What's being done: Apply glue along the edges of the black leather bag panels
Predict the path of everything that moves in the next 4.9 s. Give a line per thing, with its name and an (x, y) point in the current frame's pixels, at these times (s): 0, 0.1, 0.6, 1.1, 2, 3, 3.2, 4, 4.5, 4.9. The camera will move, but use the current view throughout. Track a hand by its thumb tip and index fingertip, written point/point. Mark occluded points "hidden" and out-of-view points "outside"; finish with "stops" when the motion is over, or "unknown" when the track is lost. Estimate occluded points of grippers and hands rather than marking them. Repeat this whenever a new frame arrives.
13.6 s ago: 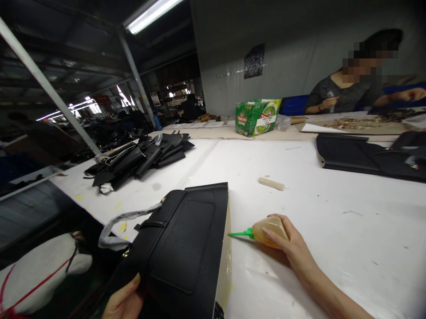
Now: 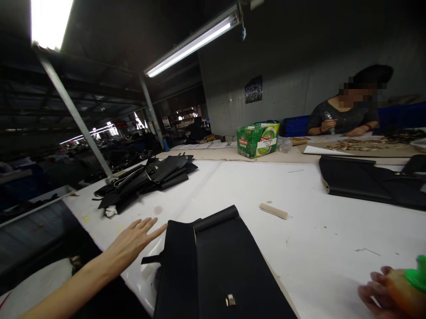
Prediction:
glue squeeze bottle with green nozzle: hidden hidden hidden (417, 304) (304, 234) (296, 216) (297, 220) (295, 218) (293, 211) (292, 216)
black leather bag panel with gold clasp: (230, 270) (230, 270) (209, 269) (182, 268) (202, 243) (206, 230) (207, 231) stops
left hand: (155, 238)/(169, 233) (173, 257)/(179, 258) unknown

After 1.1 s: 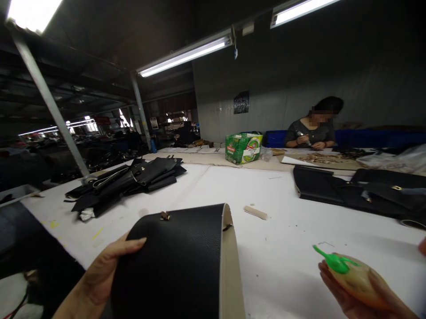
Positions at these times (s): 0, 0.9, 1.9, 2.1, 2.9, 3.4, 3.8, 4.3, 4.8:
glue squeeze bottle with green nozzle: (356, 280) (280, 229) (275, 216) (276, 219) (274, 218) (272, 212) (272, 215) stops
black leather bag panel with gold clasp: (176, 261) (194, 241) (198, 229) (198, 229) (198, 232) stops
left hand: (150, 242)/(156, 224) (183, 212)/(188, 205) (191, 204)/(193, 199) (192, 205)/(194, 200) (188, 205)/(192, 202) stops
right hand: (370, 271)/(352, 260) (274, 228)/(281, 216) (270, 215)/(276, 206) (270, 217)/(276, 207) (268, 216)/(273, 206) (268, 214)/(274, 204) (267, 217)/(272, 206) stops

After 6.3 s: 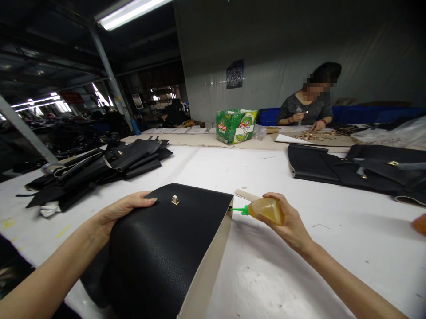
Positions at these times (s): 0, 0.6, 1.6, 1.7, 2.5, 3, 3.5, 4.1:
glue squeeze bottle with green nozzle: (266, 211) (264, 219) (262, 217) (263, 221) (257, 249) (253, 258) (255, 248) (262, 223)
right hand: (261, 213)/(264, 199) (258, 219)/(262, 206) (257, 214)/(262, 207) (257, 217)/(262, 210) (252, 241)/(256, 229) (248, 257)/(254, 243) (251, 244)/(257, 232) (257, 223)/(264, 214)

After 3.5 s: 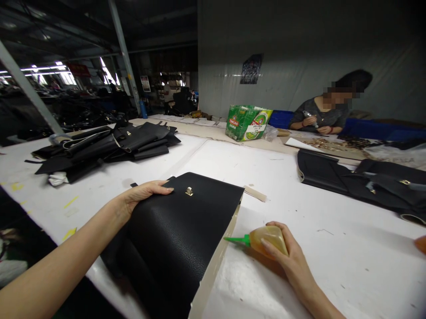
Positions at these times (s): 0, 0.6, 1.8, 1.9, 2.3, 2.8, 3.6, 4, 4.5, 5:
glue squeeze bottle with green nozzle: (267, 242) (274, 220) (273, 224) (273, 218) (273, 221) (268, 232) (259, 282) (252, 315) (260, 301) (254, 318)
right hand: (265, 238)/(269, 228) (271, 219)/(277, 212) (271, 218)/(274, 210) (271, 214)/(274, 207) (270, 216)/(273, 208) (266, 226)/(269, 220) (258, 269)/(262, 253) (252, 299)/(256, 276) (253, 302)/(261, 281) (253, 307)/(258, 281)

